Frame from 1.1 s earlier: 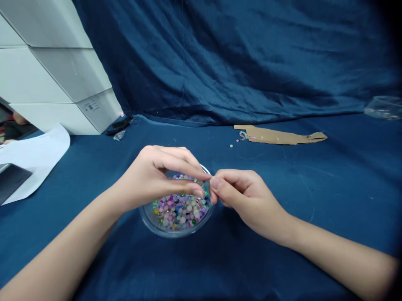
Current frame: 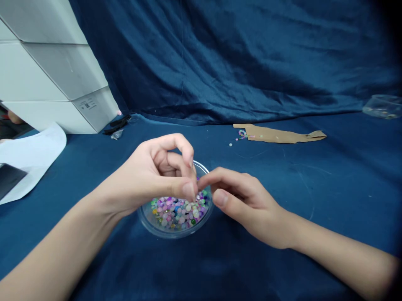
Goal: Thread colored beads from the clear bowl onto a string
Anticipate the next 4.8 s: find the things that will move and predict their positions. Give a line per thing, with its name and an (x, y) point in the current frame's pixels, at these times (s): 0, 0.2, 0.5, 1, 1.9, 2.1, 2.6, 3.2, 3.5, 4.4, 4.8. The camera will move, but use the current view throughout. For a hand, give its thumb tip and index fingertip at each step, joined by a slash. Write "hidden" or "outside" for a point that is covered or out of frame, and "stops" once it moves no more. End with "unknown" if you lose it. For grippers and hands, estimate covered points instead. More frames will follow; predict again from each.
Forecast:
string of colored beads: hidden hidden (238, 194) (238, 195) (186, 238) (206, 209) (205, 203) (205, 204) (208, 204) (208, 200) (206, 200)
purple bead: hidden hidden hidden (193, 170) (183, 170) (184, 174) (188, 180) (187, 181) (189, 177) (192, 179) (191, 180)
left hand: (201, 190)/(186, 168) (206, 175)/(191, 167) (191, 175)/(189, 174) (194, 171)/(194, 172) (187, 179)/(191, 169) (190, 183)/(194, 170) (195, 192)/(193, 181) (193, 193)/(192, 182) (194, 187)/(197, 177) (195, 185)/(198, 180) (196, 190)/(196, 181)
right hand: (206, 195)/(197, 202) (217, 178)/(221, 203) (255, 143)/(247, 171) (283, 122)/(274, 160) unknown

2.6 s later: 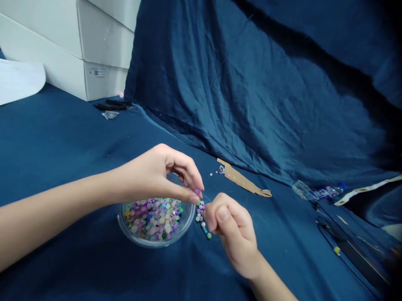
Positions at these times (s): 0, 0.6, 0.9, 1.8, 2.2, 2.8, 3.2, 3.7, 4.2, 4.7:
right hand: (216, 206)/(207, 231) (206, 200)/(204, 226) (202, 199)/(206, 228) (211, 192)/(214, 220) (213, 195)/(215, 226) (214, 197)/(213, 227) (214, 196)/(213, 224) (213, 197)/(214, 226) (211, 198)/(213, 227) (208, 193)/(212, 221)

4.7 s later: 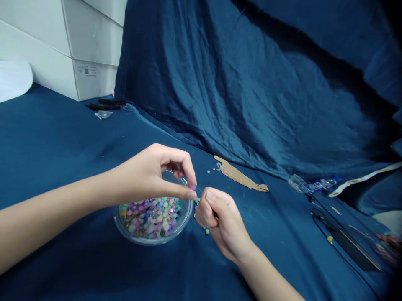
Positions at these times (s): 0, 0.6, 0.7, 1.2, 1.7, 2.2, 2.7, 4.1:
string of colored beads: (197, 211) (197, 211) (197, 211) (197, 209) (196, 209) (197, 207) (206, 228) (200, 216)
purple bead: (192, 188) (193, 187) (193, 186) (194, 187) (194, 188) (197, 195) (199, 201) hidden
left hand: (199, 199)/(192, 189) (198, 196)/(193, 189) (199, 195)/(194, 188) (195, 194)/(203, 191) (198, 196)/(200, 194) (196, 197)/(202, 195) (202, 195)/(207, 182) (188, 198)/(185, 198)
right hand: (203, 190)/(207, 217) (199, 189)/(205, 216) (199, 189)/(204, 216) (200, 188)/(207, 214) (201, 189)/(209, 216) (201, 188)/(208, 215) (200, 195)/(189, 203) (210, 193)/(199, 213)

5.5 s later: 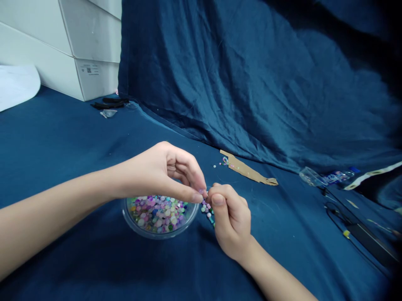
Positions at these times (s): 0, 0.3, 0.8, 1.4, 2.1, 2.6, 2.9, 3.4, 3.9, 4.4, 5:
string of colored beads: (207, 211) (207, 211) (207, 211) (207, 211) (207, 212) (205, 211) (204, 211) (207, 209) (211, 207) (219, 207) (220, 205)
left hand: (203, 205)/(204, 192) (201, 207)/(202, 192) (202, 208)/(202, 190) (201, 208)/(201, 191) (202, 209)/(200, 191) (203, 202)/(203, 188) (203, 201)/(206, 191) (203, 200)/(208, 187) (172, 195)/(175, 198) (158, 200)/(155, 205) (201, 194)/(205, 195)
right hand: (211, 195)/(206, 207) (212, 195)/(206, 208) (212, 197)/(206, 211) (210, 198)/(206, 211) (211, 197)/(205, 212) (206, 198)/(205, 216) (203, 199)/(213, 219) (197, 199)/(202, 211) (220, 185)/(215, 201) (221, 178)/(214, 195) (207, 187)/(203, 204)

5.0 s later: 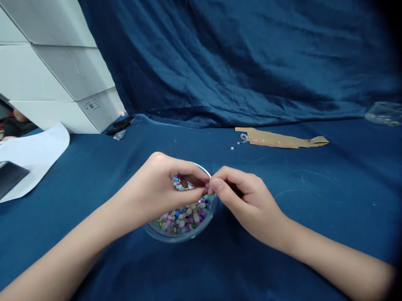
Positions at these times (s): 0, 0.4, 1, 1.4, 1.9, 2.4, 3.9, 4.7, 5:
pink bead: (207, 186) (213, 178) (212, 172) (213, 176) (215, 176) (214, 174) (215, 174) hidden hidden
left hand: (207, 189)/(211, 189) (217, 189)/(222, 179) (217, 176)/(217, 175) (210, 181)/(217, 180) (221, 192)/(224, 175) (221, 193)/(225, 170) (219, 181)/(230, 172) (220, 182)/(225, 168) (191, 176)/(193, 175)
right hand: (209, 181)/(212, 199) (217, 172)/(215, 188) (213, 173)/(213, 188) (216, 174)/(213, 188) (224, 172)/(220, 185) (225, 175)/(223, 188) (221, 178)/(227, 196) (217, 180)/(211, 183) (231, 175)/(227, 194)

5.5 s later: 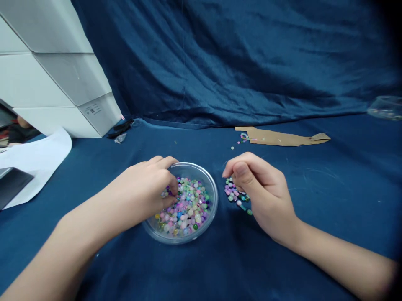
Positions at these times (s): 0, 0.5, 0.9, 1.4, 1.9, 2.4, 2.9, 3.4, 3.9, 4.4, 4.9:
pale pink bead: hidden hidden hidden (194, 176) (199, 178) (199, 181) (200, 183) (201, 183) (201, 174) (205, 181) (205, 178)
dark translucent bead: hidden hidden hidden (200, 177) (206, 181) (206, 183) (207, 185) (208, 185) (208, 177) (212, 182) hidden
left hand: (170, 194)/(172, 198) (173, 194)/(177, 196) (178, 190)/(175, 193) (201, 181)/(205, 177) (208, 190)/(212, 179) (210, 198)/(205, 183) (212, 203)/(205, 186) (212, 201)/(207, 185) (211, 192)/(210, 175) (214, 189)/(217, 186) (210, 189)/(218, 181)
right hand: (233, 163)/(225, 181) (224, 168)/(220, 187) (221, 170)/(218, 190) (214, 180)/(212, 197) (218, 183)/(216, 196) (217, 188)/(217, 200) (219, 186)/(219, 202) (218, 187)/(219, 202) (215, 187)/(223, 207) (213, 187)/(227, 208) (212, 189)/(207, 190)

